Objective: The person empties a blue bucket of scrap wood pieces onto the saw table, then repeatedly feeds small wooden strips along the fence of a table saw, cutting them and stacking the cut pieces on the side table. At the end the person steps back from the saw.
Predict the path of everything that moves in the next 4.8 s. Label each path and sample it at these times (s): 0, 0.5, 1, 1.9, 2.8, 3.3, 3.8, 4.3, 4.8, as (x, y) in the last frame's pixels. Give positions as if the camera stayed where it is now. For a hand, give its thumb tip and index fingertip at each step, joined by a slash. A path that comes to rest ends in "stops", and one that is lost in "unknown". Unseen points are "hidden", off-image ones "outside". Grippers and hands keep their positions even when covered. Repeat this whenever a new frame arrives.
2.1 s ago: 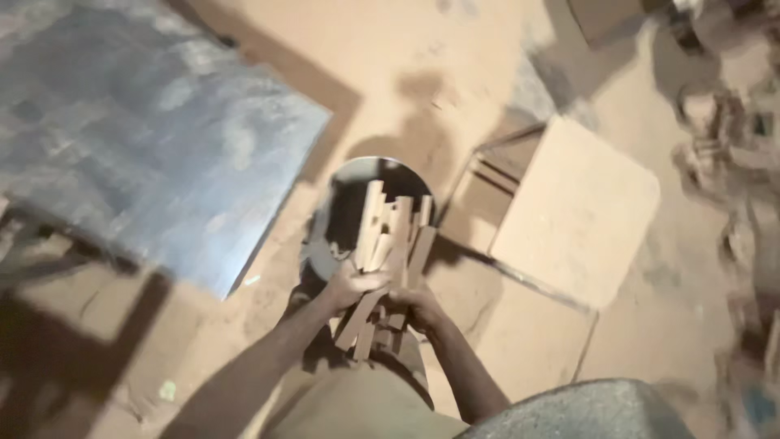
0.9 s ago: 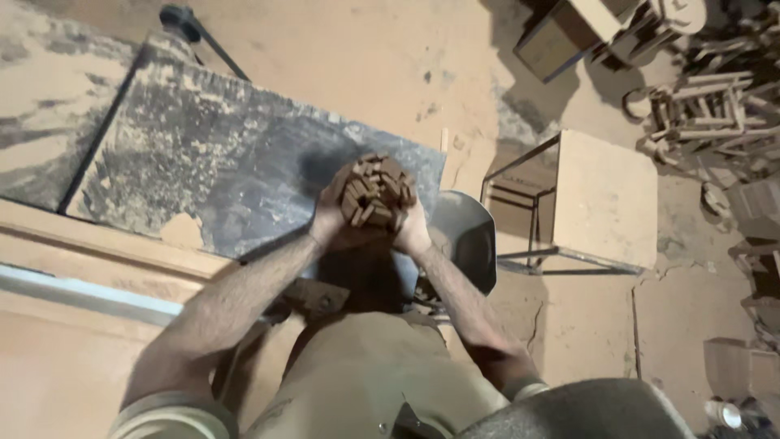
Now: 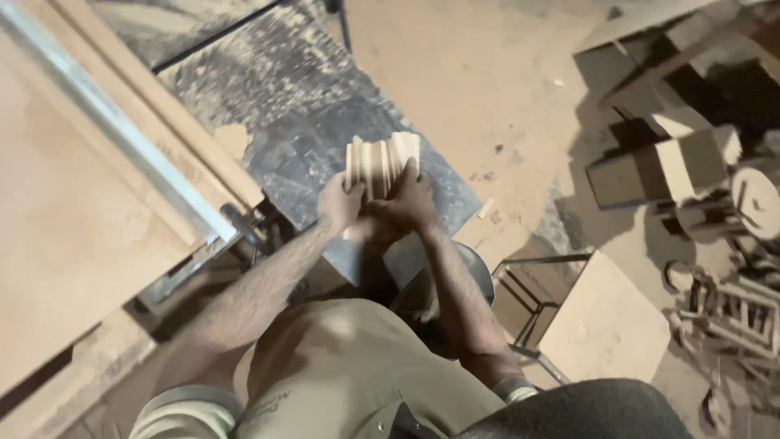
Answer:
bundle of wooden strips: (381, 183) (375, 180) (380, 178) (386, 179) (381, 178) (387, 181) (378, 185) (359, 171) (357, 163)
thin wooden strip: hidden (318, 195) (185, 191) (195, 173) (163, 144) (129, 106) hidden hidden hidden
thin wooden strip: hidden hidden hidden hidden hidden hidden hidden (331, 177) (312, 172)
left hand: (359, 184)/(356, 180) (322, 192)/(317, 190) (183, 186)/(172, 174) (198, 179)/(178, 157) (179, 172)/(146, 139) (136, 129)/(122, 111) unknown
right hand: (368, 205)/(415, 158) (355, 204)/(397, 137) (367, 203)/(404, 136) (376, 204)/(411, 136) (372, 204)/(404, 137) (377, 208)/(414, 145) (366, 208)/(411, 143) (348, 194)/(389, 128) (331, 191)/(375, 120)

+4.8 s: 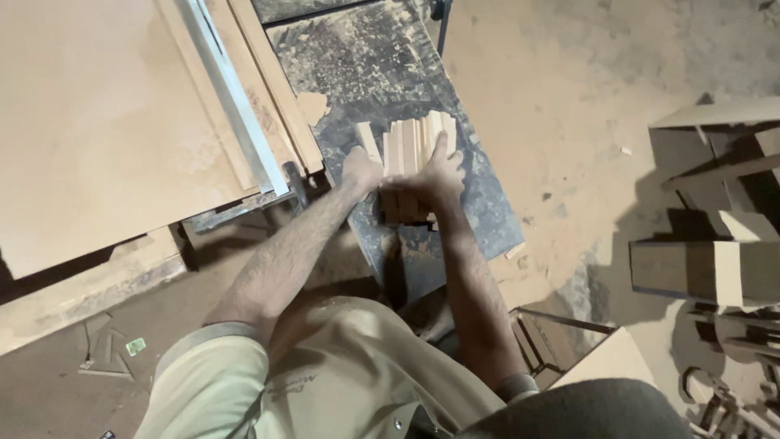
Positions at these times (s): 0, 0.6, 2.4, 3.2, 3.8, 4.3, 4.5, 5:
bundle of wooden strips: (418, 166) (421, 167) (422, 181) (417, 158) (422, 157) (425, 164) (429, 170) (436, 178)
thin wooden strip: (372, 161) (263, 141) hidden outside hidden hidden hidden hidden
thin wooden strip: hidden hidden hidden (373, 143) (279, 158) (269, 139) (256, 111) (231, 52)
left hand: (380, 155)/(371, 156) (257, 131)/(254, 119) (229, 10)/outside (380, 142)/(371, 138) (275, 149)/(271, 142) (267, 139)/(257, 117) (258, 115)/(246, 92) (229, 57)/(221, 36)
right hand: (386, 184)/(448, 131) (393, 180)/(450, 130) (402, 198)/(460, 151) (391, 173)/(447, 123) (394, 175)/(445, 122) (400, 182)/(453, 130) (407, 190)/(456, 136) (412, 200)/(465, 149)

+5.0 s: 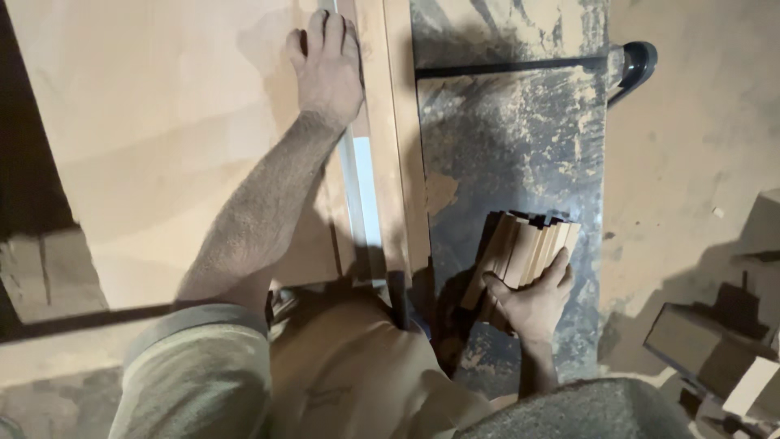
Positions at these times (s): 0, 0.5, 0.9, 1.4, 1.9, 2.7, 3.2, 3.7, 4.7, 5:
bundle of wooden strips: (524, 268) (514, 265) (515, 240) (527, 236) (530, 232) (532, 256) (532, 261) (524, 244) (537, 230) (538, 240)
thin wooden strip: (355, 68) (343, 25) outside hidden hidden hidden hidden hidden hidden hidden
thin wooden strip: hidden hidden (483, 239) (478, 234) (368, 188) (359, 98) outside outside outside hidden
thin wooden strip: hidden hidden hidden hidden hidden hidden hidden hidden (368, 198) (365, 168)
right hand: (489, 279)/(570, 252) (480, 276)/(568, 251) (483, 250)/(566, 225) (488, 238)/(576, 212) (493, 238)/(580, 203) (498, 265)/(579, 233) (499, 267)/(584, 239) (499, 257)/(589, 229) (497, 235)/(583, 201) (503, 246)/(586, 211)

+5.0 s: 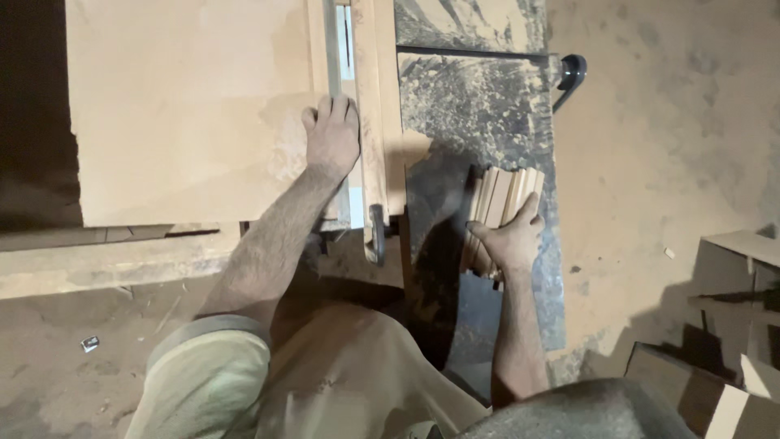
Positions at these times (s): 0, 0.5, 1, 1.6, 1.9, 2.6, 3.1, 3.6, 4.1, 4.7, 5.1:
bundle of wooden strips: (502, 222) (503, 238) (499, 233) (511, 222) (493, 214) (490, 222) (492, 234) (491, 237) (481, 223) (498, 222) (490, 217)
thin wooden strip: (352, 132) (346, 53) (344, 18) outside outside hidden hidden hidden hidden hidden hidden
thin wooden strip: hidden hidden hidden (473, 204) (446, 201) (355, 154) (352, 106) (348, 54) hidden hidden hidden
thin wooden strip: hidden hidden hidden hidden hidden hidden hidden hidden hidden (451, 191) (352, 135)
left hand: (350, 126)/(351, 109) (345, 53)/(344, 40) outside (474, 222)/(472, 197) (443, 205)/(450, 179) (355, 177)/(349, 144) (345, 122)/(345, 87) (343, 64)/(337, 44) (433, 112)/(440, 96) (463, 198)/(466, 187) (367, 151)/(361, 132)
right hand: (472, 227)/(541, 195) (472, 247)/(540, 217) (469, 242)/(543, 215) (478, 228)/(555, 208) (463, 220)/(539, 196) (463, 233)/(530, 196) (465, 251)/(533, 210) (463, 250)/(533, 216) (461, 235)/(534, 203) (463, 227)/(538, 198) (462, 228)/(531, 190)

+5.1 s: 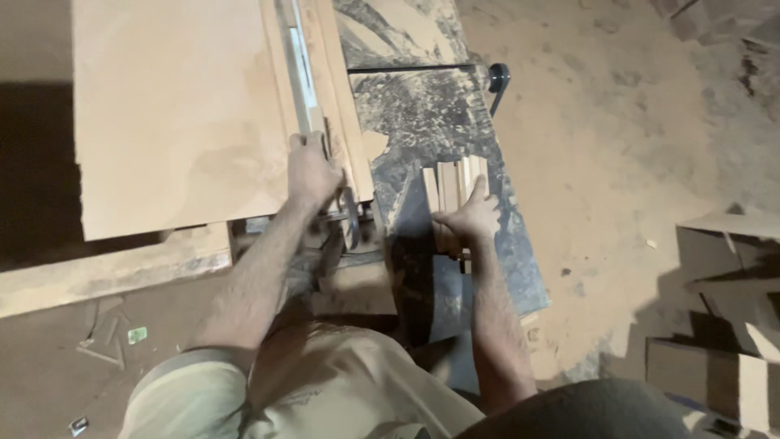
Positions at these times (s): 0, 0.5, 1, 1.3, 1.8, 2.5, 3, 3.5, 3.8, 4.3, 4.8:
bundle of wooden strips: (457, 205) (463, 210) (468, 223) (468, 232) (460, 227) (464, 206) (461, 202) (467, 208) (469, 216) (472, 228) (461, 219)
thin wooden strip: (323, 146) (327, 167) (316, 119) (308, 83) hidden hidden hidden hidden hidden hidden hidden
thin wooden strip: hidden hidden hidden hidden (438, 234) (414, 215) (323, 162) (326, 167) (321, 148) (311, 101) hidden
left hand: (338, 158)/(330, 144) (327, 189)/(322, 161) (316, 139)/(311, 106) (309, 103)/(303, 69) (387, 102)/(389, 79) (424, 210)/(426, 204) (326, 164)/(319, 142) (327, 181)/(321, 161) (322, 166)/(316, 137) (309, 109)/(302, 83) (332, 66)/(328, 44)
right hand: (434, 218)/(487, 175) (437, 220)/(487, 178) (446, 237)/(494, 196) (445, 248)/(497, 207) (444, 245)/(501, 207) (437, 221)/(492, 180) (435, 216)/(484, 171) (438, 224)/(486, 178) (443, 233)/(489, 187) (445, 247)/(495, 201) (438, 240)/(493, 198)

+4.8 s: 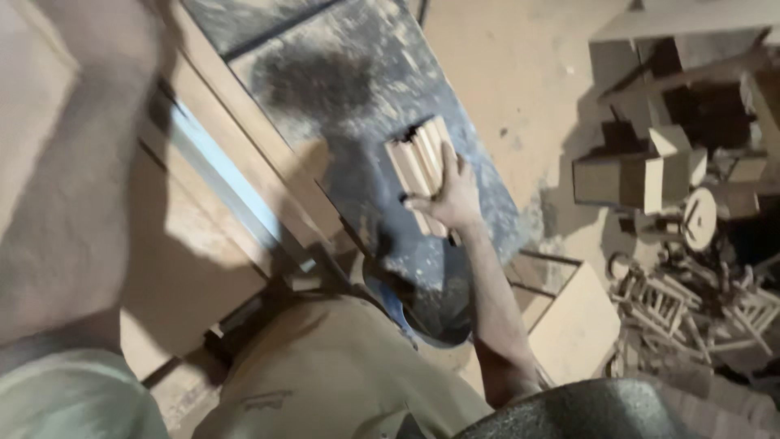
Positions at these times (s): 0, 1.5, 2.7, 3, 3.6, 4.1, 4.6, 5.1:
bundle of wooden strips: (424, 176) (434, 170) (445, 194) (431, 190) (430, 166) (427, 162) (436, 171) (442, 186)
thin wooden strip: hidden (261, 186) outside (102, 7) (102, 7) hidden hidden hidden
thin wooden strip: hidden hidden hidden hidden (391, 183) (253, 183) (249, 170) (199, 118)
left hand: (179, 24)/outside (248, 164)/(238, 157) outside (220, 53)/(208, 39) (399, 193)/(399, 179) (268, 199)/(240, 177) (246, 170)/(231, 150) (197, 113)/(180, 94)
right hand: (408, 206)/(450, 141) (414, 193)/(446, 133) (424, 218)/(460, 163) (417, 216)/(452, 158) (408, 179)/(445, 128) (413, 182)/(441, 125) (415, 189)/(447, 135) (424, 204)/(453, 153)

